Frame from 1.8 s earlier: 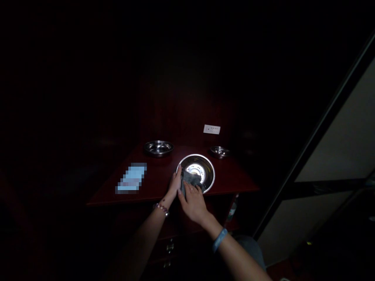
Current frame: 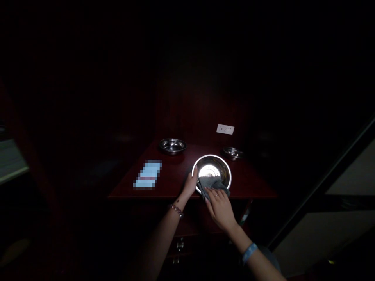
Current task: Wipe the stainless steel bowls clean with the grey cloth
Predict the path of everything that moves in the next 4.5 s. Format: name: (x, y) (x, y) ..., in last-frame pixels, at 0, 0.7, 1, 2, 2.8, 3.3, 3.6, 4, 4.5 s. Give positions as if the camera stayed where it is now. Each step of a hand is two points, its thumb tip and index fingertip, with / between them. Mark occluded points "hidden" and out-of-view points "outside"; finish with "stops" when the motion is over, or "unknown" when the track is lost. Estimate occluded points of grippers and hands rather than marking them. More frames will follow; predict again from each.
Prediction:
right hand: (207, 199)/(204, 188) (213, 198)/(210, 192) (208, 198)/(205, 191) (208, 197)/(205, 190) (208, 197)/(206, 190) (217, 198)/(213, 190) (217, 198)/(213, 190) (212, 198)/(207, 191) (210, 198)/(206, 191)

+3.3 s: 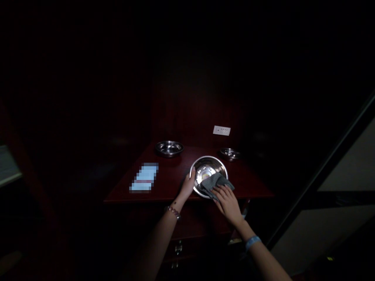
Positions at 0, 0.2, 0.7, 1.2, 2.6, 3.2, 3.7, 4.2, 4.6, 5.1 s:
large stainless steel bowl: (209, 176) (209, 176) (208, 176) (208, 176) (206, 174) (206, 175) (211, 166) (208, 169) (210, 171) (207, 164)
grey cloth: (216, 183) (216, 184) (212, 186) (211, 186) (222, 185) (220, 176) (220, 174) (219, 174) (223, 174) (219, 170)
left hand: (195, 167)/(199, 170) (195, 167)/(200, 170) (193, 168)/(197, 170) (193, 167)/(197, 171) (192, 168)/(193, 168) (190, 167)/(192, 168) (204, 175)/(196, 164) (198, 177)/(200, 173) (200, 174)/(200, 169) (208, 179)/(203, 168)
right hand: (214, 199)/(210, 191) (214, 199)/(210, 191) (209, 199)/(204, 192) (207, 199)/(203, 192) (226, 195)/(221, 190) (219, 178)/(218, 177) (216, 174)/(215, 174) (217, 172)/(216, 174) (222, 173)/(220, 175) (218, 169)/(216, 170)

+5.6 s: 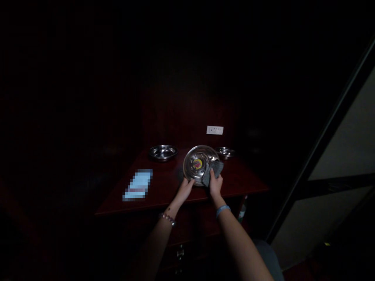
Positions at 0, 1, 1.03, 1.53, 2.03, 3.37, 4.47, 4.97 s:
large stainless steel bowl: (201, 165) (207, 168) (208, 168) (209, 165) (206, 167) (210, 169) (206, 167) (208, 165)
grey cloth: (213, 172) (219, 171) (219, 171) (220, 171) (218, 173) (223, 172) (218, 172) (219, 172)
left hand: (195, 178)/(194, 169) (197, 165)/(197, 162) (197, 165)/(197, 162) (206, 177)/(205, 174) unknown
right hand: (211, 168)/(211, 168) (218, 170)/(216, 171) (218, 170)/(216, 171) (219, 169)/(216, 172) (216, 170)/(214, 173) (222, 170)/(221, 172) (217, 171)/(215, 174) (219, 171)/(217, 172)

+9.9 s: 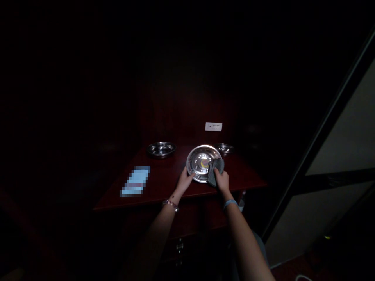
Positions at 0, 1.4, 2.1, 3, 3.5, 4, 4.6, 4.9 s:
left hand: (195, 173)/(193, 164) (195, 172)/(193, 163) (196, 172)/(193, 163) (199, 172)/(191, 161) (196, 174)/(191, 162) (188, 166)/(189, 165) (198, 172)/(192, 163) unknown

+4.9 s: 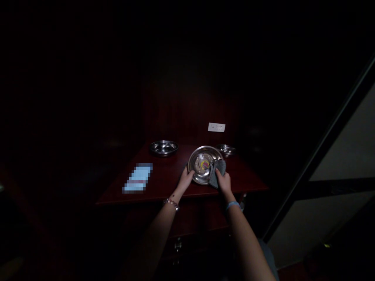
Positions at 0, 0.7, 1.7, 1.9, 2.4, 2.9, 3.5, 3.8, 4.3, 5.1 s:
right hand: (216, 169)/(214, 172) (219, 169)/(216, 171) (216, 169)/(214, 173) (217, 169)/(215, 173) (217, 169)/(215, 172) (218, 169)/(216, 172) (219, 169)/(217, 172) (219, 169)/(217, 172) (220, 168)/(219, 169) (222, 168)/(222, 167)

